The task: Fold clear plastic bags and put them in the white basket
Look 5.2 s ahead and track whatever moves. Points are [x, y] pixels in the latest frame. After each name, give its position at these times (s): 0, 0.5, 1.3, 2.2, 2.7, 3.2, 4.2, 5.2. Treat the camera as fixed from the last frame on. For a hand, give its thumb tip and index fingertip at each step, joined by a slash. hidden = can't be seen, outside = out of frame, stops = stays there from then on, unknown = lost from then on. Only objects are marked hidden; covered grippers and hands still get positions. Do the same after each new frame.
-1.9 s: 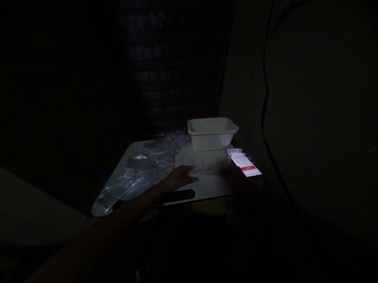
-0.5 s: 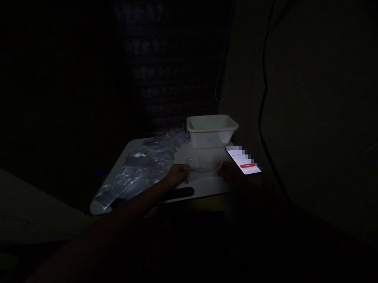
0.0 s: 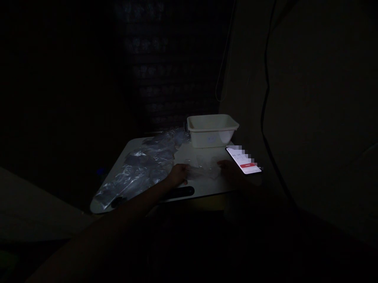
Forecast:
left hand: [190, 171]/[190, 176] [190, 169]/[189, 177] [189, 170]/[191, 174] [198, 177]/[195, 167] [200, 178]/[193, 166] [201, 179]/[192, 166] [204, 170]/[199, 161] [202, 168]/[195, 159]
right hand: [221, 170]/[216, 165] [220, 168]/[217, 163] [219, 169]/[219, 160] [221, 173]/[218, 164] [212, 166]/[209, 161] [200, 173]/[200, 164] [209, 166]/[207, 159] [211, 165]/[209, 159]

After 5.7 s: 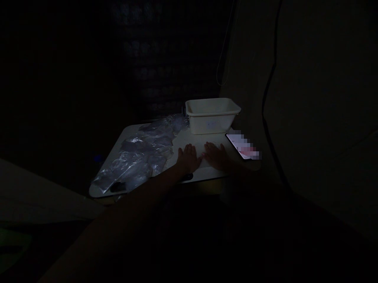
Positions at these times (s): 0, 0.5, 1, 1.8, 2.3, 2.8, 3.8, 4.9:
clear plastic bag: [202, 154] [203, 155] [202, 154] [203, 154] [207, 153] [203, 151] [194, 144] [194, 151]
right hand: [204, 155]/[203, 147] [212, 156]/[209, 151] [202, 154]/[200, 146] [215, 157]/[208, 151] [217, 148]/[211, 143] [218, 148]/[212, 143] [215, 131]/[197, 141] [207, 151]/[205, 149]

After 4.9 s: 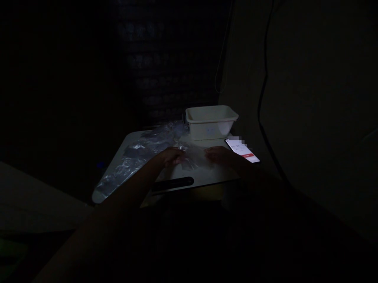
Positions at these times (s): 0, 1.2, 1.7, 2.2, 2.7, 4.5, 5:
right hand: [208, 156]/[205, 155] [211, 154]/[208, 153] [211, 152]/[209, 145] [215, 151]/[210, 143] [205, 152]/[200, 145] unknown

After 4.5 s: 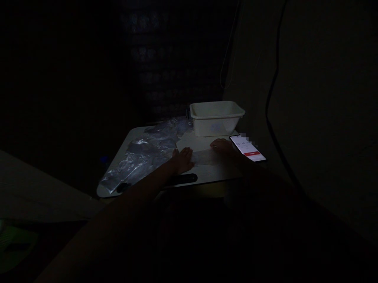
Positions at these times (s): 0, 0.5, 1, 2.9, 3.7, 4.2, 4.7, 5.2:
clear plastic bag: [203, 156] [202, 158] [197, 148] [203, 151] [199, 159] [200, 156] [198, 160] [198, 160]
left hand: [195, 163]/[192, 151] [195, 153]/[195, 153] [193, 145]/[192, 145] unknown

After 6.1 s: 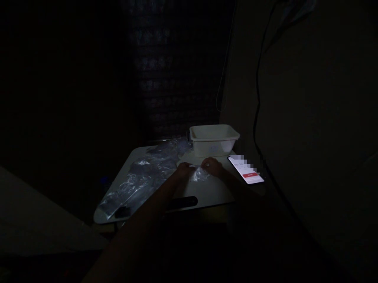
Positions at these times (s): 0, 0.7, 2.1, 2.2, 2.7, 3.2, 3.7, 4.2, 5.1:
clear plastic bag: [198, 173] [203, 141] [204, 145] [204, 144] [201, 142] [203, 143] [202, 143] [202, 139] [202, 139]
left hand: [195, 169]/[195, 172] [189, 143]/[189, 143] [195, 148]/[195, 143] [195, 148]/[195, 143] [196, 146]/[194, 143] [194, 148]/[194, 143] [195, 145]/[193, 143] [190, 139]/[190, 141] [158, 155]/[160, 150]
right hand: [203, 166]/[201, 167] [211, 140]/[212, 143] [211, 143]/[209, 138] [209, 142]/[205, 141] [200, 150]/[198, 152] [211, 139]/[210, 135] [209, 138]/[207, 135] [214, 136]/[214, 143] [186, 158]/[186, 162]

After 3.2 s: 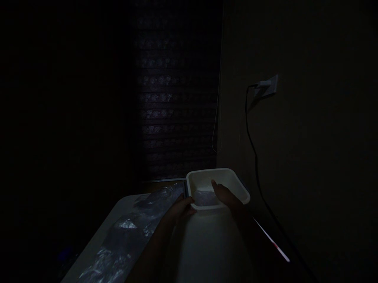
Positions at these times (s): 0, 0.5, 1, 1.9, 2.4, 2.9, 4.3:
clear plastic bag: hidden hidden hidden [168, 206] [172, 205] [190, 226] [204, 249]
left hand: [194, 202]/[193, 195] [194, 198]/[193, 195] [189, 189]/[189, 192] [150, 209]/[153, 201] [156, 201]/[155, 205] [185, 219]/[181, 227] [186, 227]/[187, 235]
right hand: [212, 189]/[211, 183] [210, 189]/[208, 184] [215, 187]/[217, 194] [184, 217]/[184, 222] [191, 212]/[191, 219] [204, 220]/[197, 207] [207, 241]/[205, 214]

